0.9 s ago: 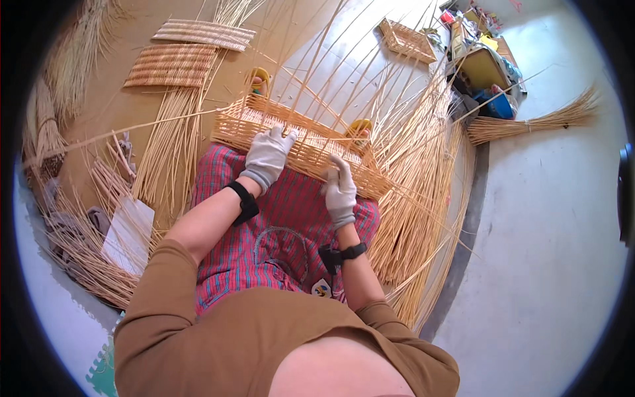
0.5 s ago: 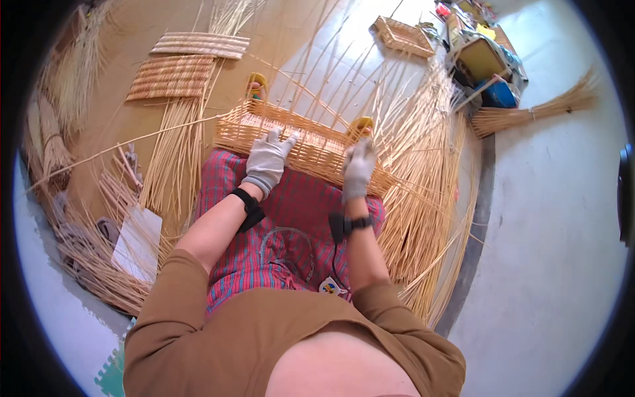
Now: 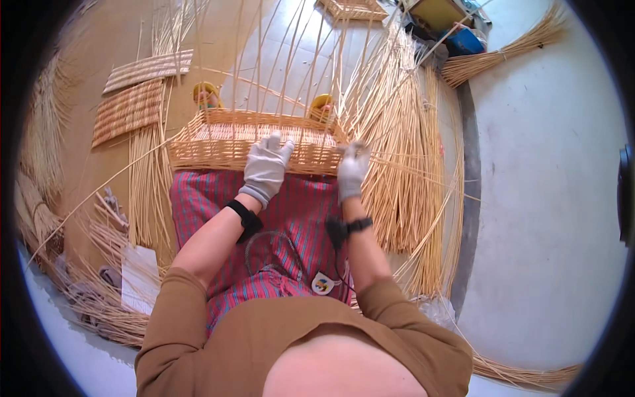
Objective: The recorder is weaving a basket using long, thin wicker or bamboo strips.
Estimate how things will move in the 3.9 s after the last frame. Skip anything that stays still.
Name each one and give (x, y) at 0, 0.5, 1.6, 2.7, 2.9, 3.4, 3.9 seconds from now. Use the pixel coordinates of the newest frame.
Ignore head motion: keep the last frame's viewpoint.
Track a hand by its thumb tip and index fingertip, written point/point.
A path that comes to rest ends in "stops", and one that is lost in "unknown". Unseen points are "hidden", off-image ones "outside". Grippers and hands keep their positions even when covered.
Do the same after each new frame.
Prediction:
unfinished rectangular wicker basket: (262, 144) (262, 143) (257, 141) (264, 142) (266, 144) (274, 147) (270, 138)
left hand: (288, 163)/(299, 133) (323, 162)/(340, 139) (188, 147)/(186, 141) (260, 158)/(272, 136) (262, 160)/(275, 135) (286, 165)/(306, 133) (286, 152)/(300, 125)
right hand: (347, 143)/(353, 138) (379, 166)/(382, 157) (253, 141)/(251, 138) (296, 110)/(302, 86) (333, 113)/(346, 100) (368, 145)/(375, 130) (311, 291)/(301, 281)

